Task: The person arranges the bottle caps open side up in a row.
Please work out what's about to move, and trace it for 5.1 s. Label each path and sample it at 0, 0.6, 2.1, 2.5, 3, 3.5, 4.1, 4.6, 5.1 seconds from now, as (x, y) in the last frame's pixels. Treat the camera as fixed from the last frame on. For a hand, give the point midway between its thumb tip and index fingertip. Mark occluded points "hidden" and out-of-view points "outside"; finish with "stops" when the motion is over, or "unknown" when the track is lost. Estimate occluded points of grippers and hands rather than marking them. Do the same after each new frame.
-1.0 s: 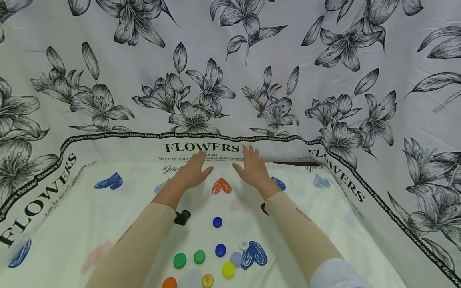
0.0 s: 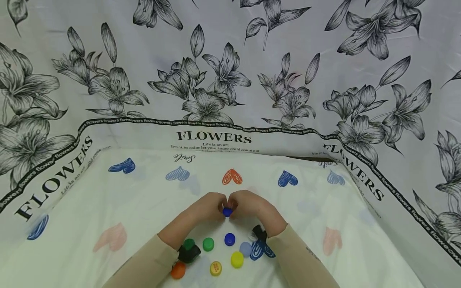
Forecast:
small dark blue bottle cap: (227, 211) (229, 207) (233, 193) stops
dark blue bottle cap: (230, 239) (230, 239) (230, 239) (230, 239) (224, 240) (225, 203) (222, 194) stops
left hand: (220, 214) (222, 211) (221, 203) (220, 234) (220, 239) (219, 207) (213, 198) stops
right hand: (224, 214) (226, 210) (229, 202) (227, 241) (224, 244) (223, 209) (222, 199) (221, 202) (240, 203)

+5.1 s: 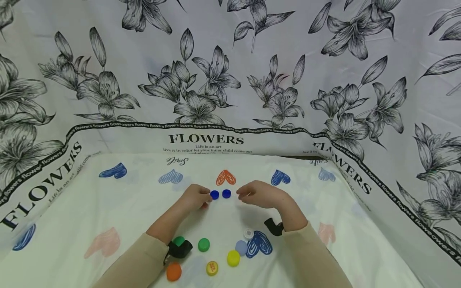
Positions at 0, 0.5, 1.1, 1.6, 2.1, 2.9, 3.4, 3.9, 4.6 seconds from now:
white bottle cap: (249, 234) (249, 234) (248, 225) (241, 193) (242, 191) (240, 195) stops
pale blue bottle cap: (241, 247) (241, 247) (241, 247) (241, 247) (241, 247) (241, 247) (241, 248) (245, 220) (257, 195)
left hand: (205, 197) (231, 221) (241, 226) (234, 194) (237, 202) (232, 207) (234, 250) (239, 223) (248, 196)
right hand: (234, 202) (246, 235) (245, 229) (240, 193) (240, 191) (247, 195) (244, 254) (242, 224) (255, 195)

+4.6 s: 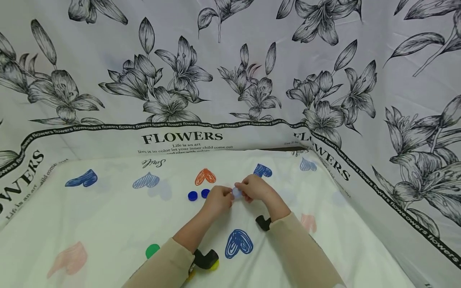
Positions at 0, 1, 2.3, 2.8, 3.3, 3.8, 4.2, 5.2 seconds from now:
bright yellow bottle cap: (213, 264) (213, 264) (204, 247) (177, 197) stops
small green bottle cap: (181, 250) (181, 250) (181, 250) (181, 250) (181, 250) (181, 250) (180, 250) (177, 212)
left hand: (227, 194) (228, 202) (195, 251) (169, 200) (165, 204) (162, 209) (165, 252) (166, 213)
right hand: (233, 192) (234, 188) (199, 254) (175, 200) (173, 204) (177, 216) (175, 256) (172, 215)

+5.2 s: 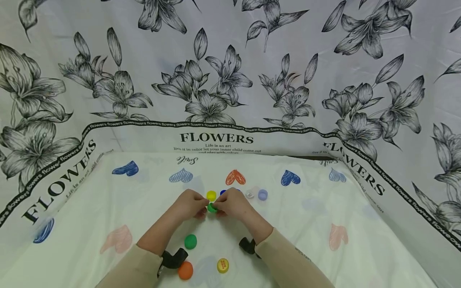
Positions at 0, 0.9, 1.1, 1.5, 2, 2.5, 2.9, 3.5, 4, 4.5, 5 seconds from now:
larger green bottle cap: (190, 242) (190, 242) (190, 242) (190, 242) (190, 242) (201, 227) (219, 199) (226, 207) stops
left hand: (203, 207) (201, 209) (201, 207) (200, 208) (181, 241) (192, 233) (212, 200) (218, 206) (215, 208) (216, 247) (214, 262)
right hand: (208, 209) (209, 209) (208, 209) (207, 208) (190, 242) (198, 233) (217, 202) (224, 207) (221, 205) (226, 249) (224, 265)

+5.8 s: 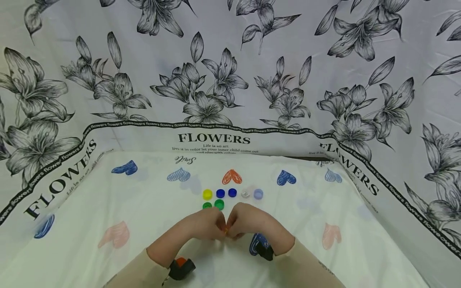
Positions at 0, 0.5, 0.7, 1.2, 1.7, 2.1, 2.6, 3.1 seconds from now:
golden bottle cap with red print: (226, 230) (234, 215) (234, 216) (234, 210) (233, 209) stops
left hand: (219, 238) (228, 214) (228, 215) (226, 213) (225, 219) (226, 224) (213, 223) (168, 273)
right hand: (222, 236) (229, 211) (229, 214) (233, 209) (233, 208) (230, 205) (220, 211) (182, 270)

